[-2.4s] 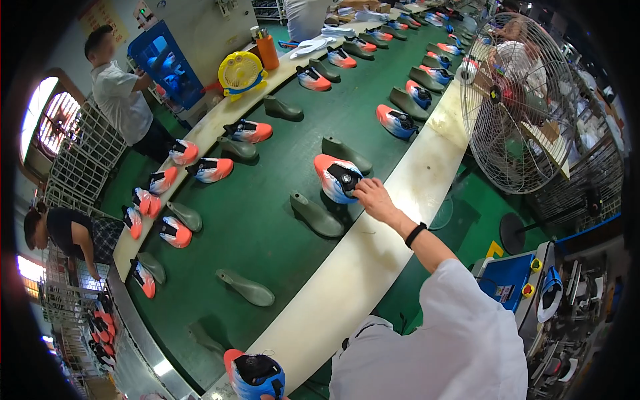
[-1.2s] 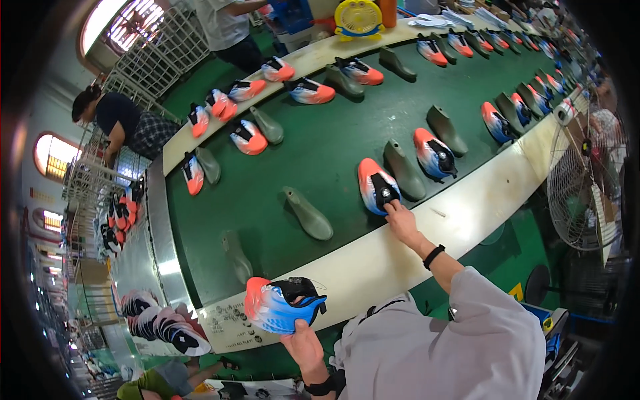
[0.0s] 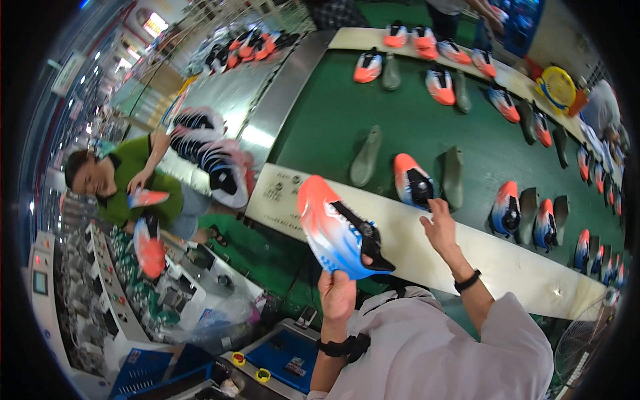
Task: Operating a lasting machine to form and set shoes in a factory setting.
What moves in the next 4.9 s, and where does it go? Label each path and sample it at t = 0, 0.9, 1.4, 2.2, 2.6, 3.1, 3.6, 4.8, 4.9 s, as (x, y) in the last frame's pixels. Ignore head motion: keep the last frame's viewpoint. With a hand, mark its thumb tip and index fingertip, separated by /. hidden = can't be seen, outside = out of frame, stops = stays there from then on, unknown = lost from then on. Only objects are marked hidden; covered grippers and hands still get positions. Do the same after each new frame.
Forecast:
coral and blue shoe upper: (338, 230) (332, 150) (320, 166) hidden hidden hidden hidden hidden hidden
coral and blue shoe upper: (413, 182) (389, 185) (389, 185) hidden hidden hidden hidden hidden hidden
left hand: (337, 272)/(346, 248) (256, 301)/(260, 297) (273, 329)/(277, 323) outside outside outside unknown
right hand: (421, 222)/(426, 202) (348, 174)/(345, 161) (302, 256)/(297, 254) outside outside unknown

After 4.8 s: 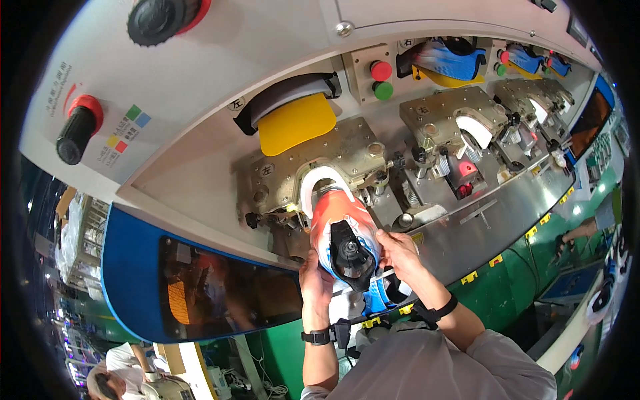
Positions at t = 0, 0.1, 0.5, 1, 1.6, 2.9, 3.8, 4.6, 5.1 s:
coral and blue shoe upper: (447, 58) (447, 58) (447, 58) (447, 58) (447, 58) (447, 58) (469, 219) (458, 188) (455, 187)
left hand: (311, 250)/(322, 246) (309, 246)/(319, 241) (312, 245)/(321, 240) (313, 244)/(323, 237) (312, 241)/(319, 229) (308, 276)/(315, 274) (448, 230)/(452, 219) (433, 190)/(437, 187) (430, 187)/(434, 184)
right hand: (379, 232)/(375, 243) (378, 230)/(374, 241) (376, 228)/(372, 239) (374, 225)/(372, 236) (374, 224)/(372, 235) (453, 132)/(453, 121) (542, 243)/(537, 230) (484, 179)/(478, 190) (480, 176)/(476, 188)

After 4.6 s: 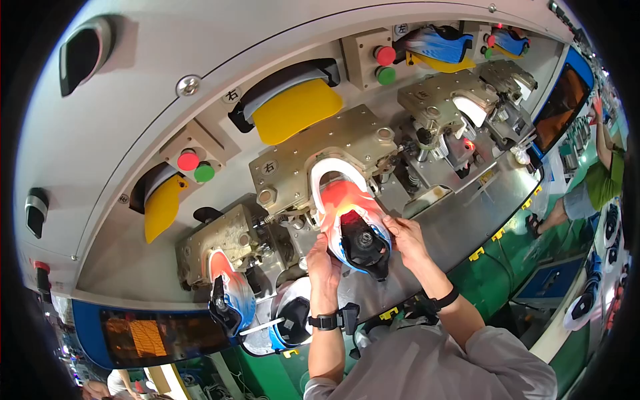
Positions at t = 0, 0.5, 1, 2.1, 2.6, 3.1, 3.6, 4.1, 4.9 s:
coral and blue shoe upper: (438, 44) (438, 44) (438, 44) (438, 44) (445, 47) (458, 194) (454, 163) (449, 165) (442, 166)
left hand: (322, 233)/(330, 228) (320, 230)/(327, 224) (320, 228)/(328, 221) (325, 235)/(334, 228) (404, 269)/(401, 260) (456, 205)/(457, 193) (439, 170)/(441, 165) (435, 170)/(439, 167) (429, 171)/(433, 168)
right hand: (386, 214)/(381, 226) (382, 211)/(379, 223) (382, 209)/(379, 220) (403, 199)/(401, 199) (467, 57)/(464, 47) (533, 201)/(528, 192) (484, 149)/(477, 161) (477, 150)/(473, 161) (472, 152)/(470, 162)

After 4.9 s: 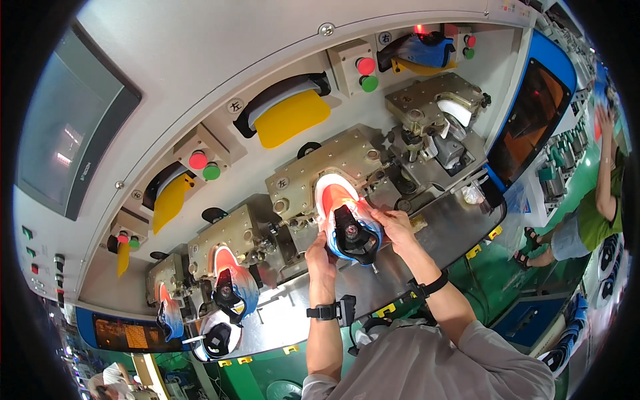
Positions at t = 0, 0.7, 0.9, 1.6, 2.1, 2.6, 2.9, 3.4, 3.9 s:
coral and blue shoe upper: (421, 50) (421, 50) (421, 50) (451, 108) (458, 183) (455, 158) stops
left hand: (320, 232)/(326, 228) (324, 236)/(331, 230) (319, 240)/(330, 235) (419, 230)/(422, 215) (438, 197)/(442, 190) (431, 170)/(436, 167) stops
right hand: (373, 209)/(374, 219) (371, 214)/(370, 223) (384, 201)/(386, 202) (477, 146)/(473, 134) (504, 184)/(496, 188) (475, 150)/(467, 162) (473, 152)/(467, 164) (470, 153)/(464, 164) (469, 154)/(464, 162)

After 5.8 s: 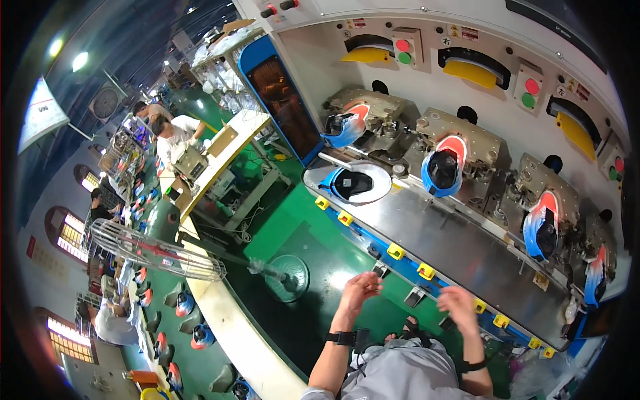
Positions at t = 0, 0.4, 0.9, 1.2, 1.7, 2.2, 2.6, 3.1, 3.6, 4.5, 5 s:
coral and blue shoe upper: (352, 183) (352, 183) (354, 182) (310, 195) (301, 164) (337, 74) (361, 45) (367, 47) stops
coral and blue shoe upper: hidden hidden hidden hidden (279, 173) (285, 132) (285, 130) (292, 119) (322, 105) (474, 64) (477, 66)
left hand: (368, 272)/(375, 275) (312, 218)/(320, 222) (318, 212)/(330, 223) (303, 217)/(323, 215) (290, 197)/(305, 182) (274, 145)/(290, 139) (278, 145)/(287, 136) (280, 138)/(289, 129) (307, 128)/(321, 117) (323, 139)/(321, 149) (329, 140)/(333, 147)
right hand: (444, 298)/(443, 292) (353, 223)/(364, 213) (337, 189)/(345, 186) (326, 209)/(320, 204) (317, 220)/(324, 198) (349, 101)/(353, 92) (363, 48)/(367, 40) (422, 68)/(425, 80) (334, 138)/(345, 115) (480, 69)/(492, 59) (537, 110)/(530, 121)

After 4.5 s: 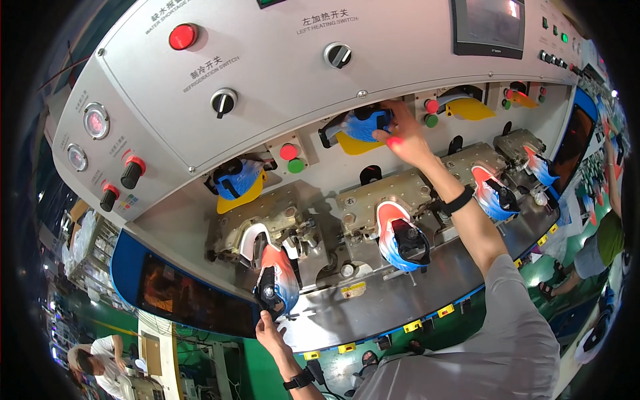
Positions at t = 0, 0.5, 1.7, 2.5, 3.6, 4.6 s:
coral and blue shoe upper: (275, 281) (274, 283) (342, 308) (441, 287) hidden hidden
coral and blue shoe upper: (402, 238) (402, 238) (402, 242) (481, 281) hidden hidden
left hand: (264, 311)/(267, 318) (269, 307)/(276, 308) (372, 339)/(357, 333) (466, 308)/(462, 301) (466, 268)/(460, 264) (476, 255)/(471, 252)
right hand: (382, 127)/(385, 108) (431, 121)/(431, 135) (420, 275)/(415, 262) (501, 318)/(501, 300) (477, 219)/(478, 214) (470, 215)/(472, 209)

